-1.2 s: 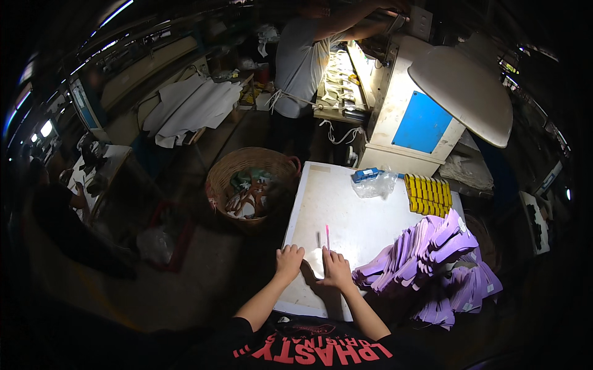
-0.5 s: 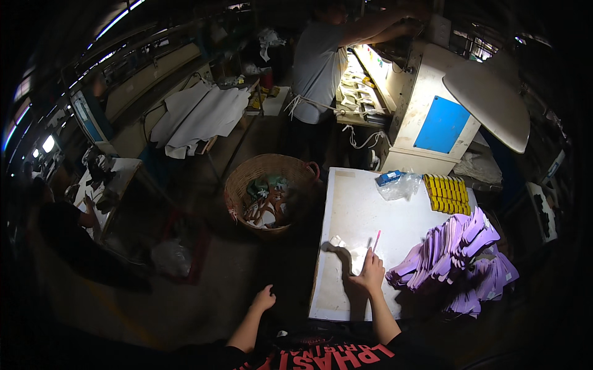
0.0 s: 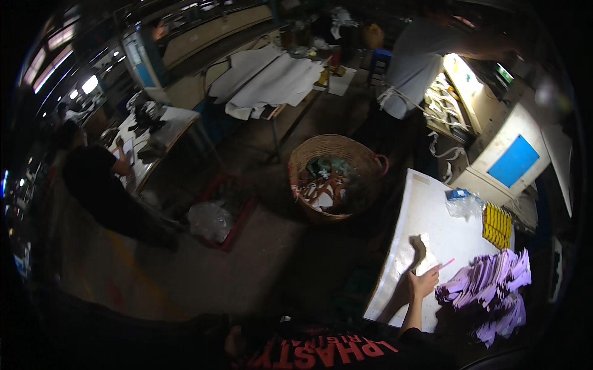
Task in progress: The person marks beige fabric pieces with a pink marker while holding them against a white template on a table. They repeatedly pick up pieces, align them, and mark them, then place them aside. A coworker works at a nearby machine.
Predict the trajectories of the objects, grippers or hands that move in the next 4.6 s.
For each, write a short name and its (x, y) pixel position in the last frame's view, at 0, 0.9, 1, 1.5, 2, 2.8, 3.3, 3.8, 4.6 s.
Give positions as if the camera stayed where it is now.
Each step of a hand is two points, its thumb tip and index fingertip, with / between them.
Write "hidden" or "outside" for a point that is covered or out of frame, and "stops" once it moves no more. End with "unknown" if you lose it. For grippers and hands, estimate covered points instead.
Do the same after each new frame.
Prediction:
pink marker: (444, 265) (443, 260) (443, 259) (442, 256) (382, 241) (371, 259) (380, 256) (363, 248) (335, 235)
left hand: (246, 333)/(248, 333) (255, 296)/(256, 298) (258, 278)/(260, 279) (290, 224)/(289, 224) (268, 248)/(269, 250) (273, 244)/(272, 250) (263, 247)/(257, 252) (256, 295)/(253, 294) (233, 292)/(237, 297)
right hand: (411, 273)/(442, 264) (406, 256)/(437, 255) (407, 263)/(437, 263) (425, 266)/(440, 257) (386, 247)/(379, 244) (367, 266)/(365, 272) (374, 261)/(370, 268) (370, 269)/(372, 272) (316, 238)/(322, 248)

